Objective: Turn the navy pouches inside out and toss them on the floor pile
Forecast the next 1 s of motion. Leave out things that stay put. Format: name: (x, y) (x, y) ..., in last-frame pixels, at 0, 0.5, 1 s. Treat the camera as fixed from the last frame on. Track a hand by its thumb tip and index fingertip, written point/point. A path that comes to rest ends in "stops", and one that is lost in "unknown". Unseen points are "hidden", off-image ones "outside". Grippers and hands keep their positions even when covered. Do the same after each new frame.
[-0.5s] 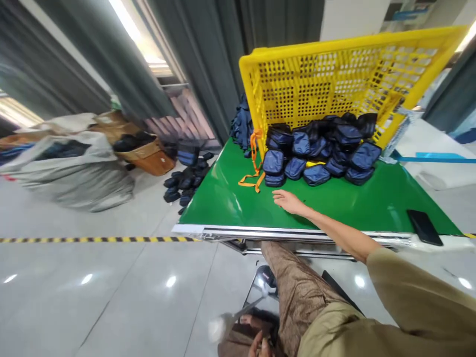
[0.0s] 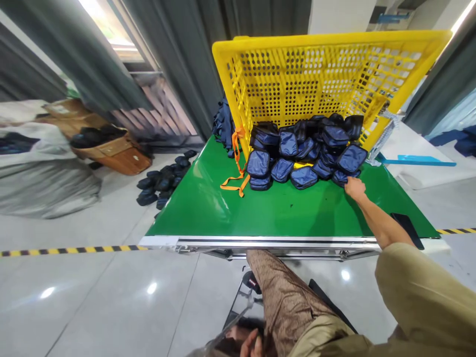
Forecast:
navy pouch: (344, 178) (303, 215) (235, 339)
right hand: (340, 184)/(344, 180) (308, 224)/(306, 226) (271, 306)/(272, 304)

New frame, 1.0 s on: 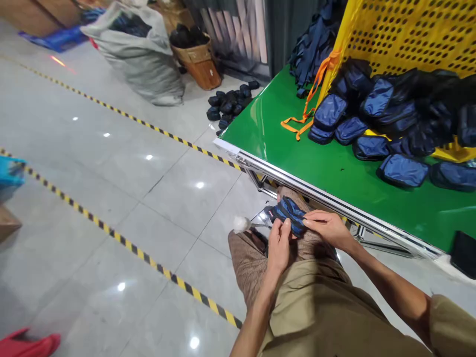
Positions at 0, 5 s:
navy pouch: (290, 215) (241, 230)
left hand: (289, 219)/(290, 230) (220, 227)/(226, 225)
right hand: (303, 221)/(301, 222) (245, 202)/(254, 209)

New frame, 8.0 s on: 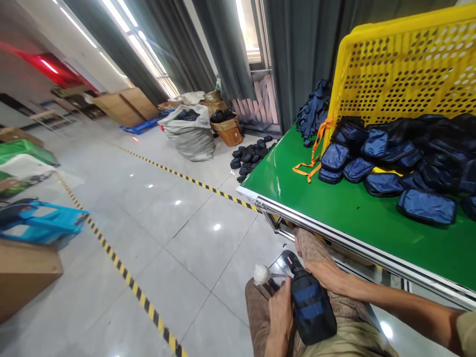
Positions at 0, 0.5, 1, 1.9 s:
navy pouch: (312, 307) (269, 133) hidden hidden
navy pouch: (426, 206) (426, 206) (427, 207) (300, 263)
right hand: (312, 276)/(312, 275) (319, 178)/(318, 169) (424, 215)/(417, 210) (315, 252)/(323, 270)

